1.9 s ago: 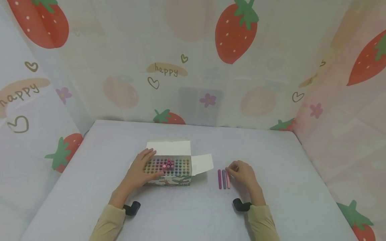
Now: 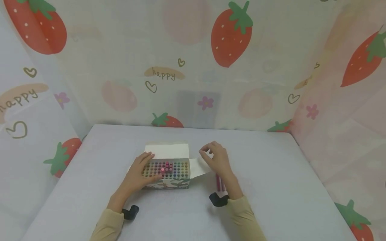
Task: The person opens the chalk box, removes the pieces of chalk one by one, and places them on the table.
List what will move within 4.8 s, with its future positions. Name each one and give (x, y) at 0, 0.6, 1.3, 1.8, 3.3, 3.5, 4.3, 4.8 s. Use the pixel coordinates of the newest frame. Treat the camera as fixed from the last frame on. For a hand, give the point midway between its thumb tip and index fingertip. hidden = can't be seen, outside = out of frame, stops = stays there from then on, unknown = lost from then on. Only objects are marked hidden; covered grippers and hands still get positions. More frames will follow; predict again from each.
pink chalk stick: (162, 171) (162, 171) (162, 171) (162, 170) (185, 156) (191, 156) (216, 159) (229, 169)
right hand: (198, 149) (177, 156) (163, 167) (163, 165) (187, 148) (193, 147) (217, 150) (227, 158)

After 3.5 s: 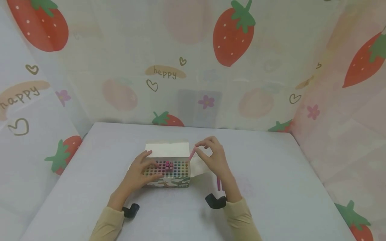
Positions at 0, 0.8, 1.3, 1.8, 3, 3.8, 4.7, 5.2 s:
pink chalk stick: (192, 155) (216, 158) (229, 168) (232, 178) (229, 179) stops
right hand: (193, 146) (218, 149) (228, 157) (230, 165) (224, 165) (211, 150) (188, 148) (177, 153)

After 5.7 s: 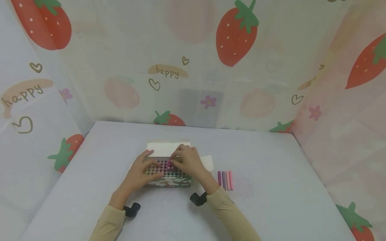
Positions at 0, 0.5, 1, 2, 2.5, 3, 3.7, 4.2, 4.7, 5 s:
magenta chalk stick: (169, 164) (169, 164) (169, 163) (171, 158) (180, 153) (196, 151) (223, 153) (231, 164) (236, 176) (236, 179)
right hand: (170, 158) (169, 158) (168, 157) (171, 149) (180, 145) (197, 141) (223, 143) (230, 152) (232, 162) (232, 165)

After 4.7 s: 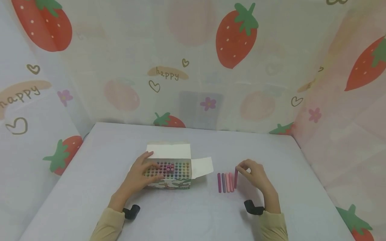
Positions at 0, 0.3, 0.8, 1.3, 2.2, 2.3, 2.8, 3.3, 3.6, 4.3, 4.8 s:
right hand: (232, 165) (232, 167) (230, 169) (229, 169) (222, 156) (219, 154) (207, 149) (193, 150) (185, 154) (169, 163) (168, 163)

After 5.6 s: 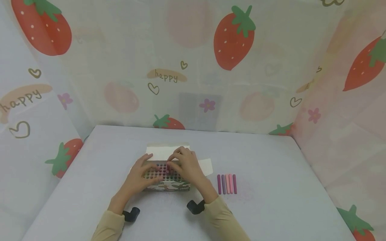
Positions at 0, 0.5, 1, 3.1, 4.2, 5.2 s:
purple chalk stick: (168, 167) (173, 163) (188, 156) (239, 174) (239, 184) (239, 184)
right hand: (168, 160) (174, 154) (189, 148) (237, 161) (233, 171) (225, 161)

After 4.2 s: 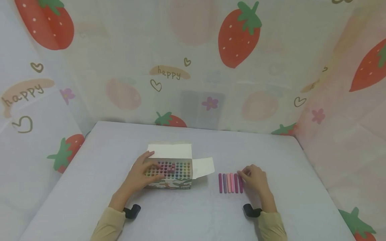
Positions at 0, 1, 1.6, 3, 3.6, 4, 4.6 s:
right hand: (235, 170) (227, 160) (213, 154) (183, 158) (171, 164) stops

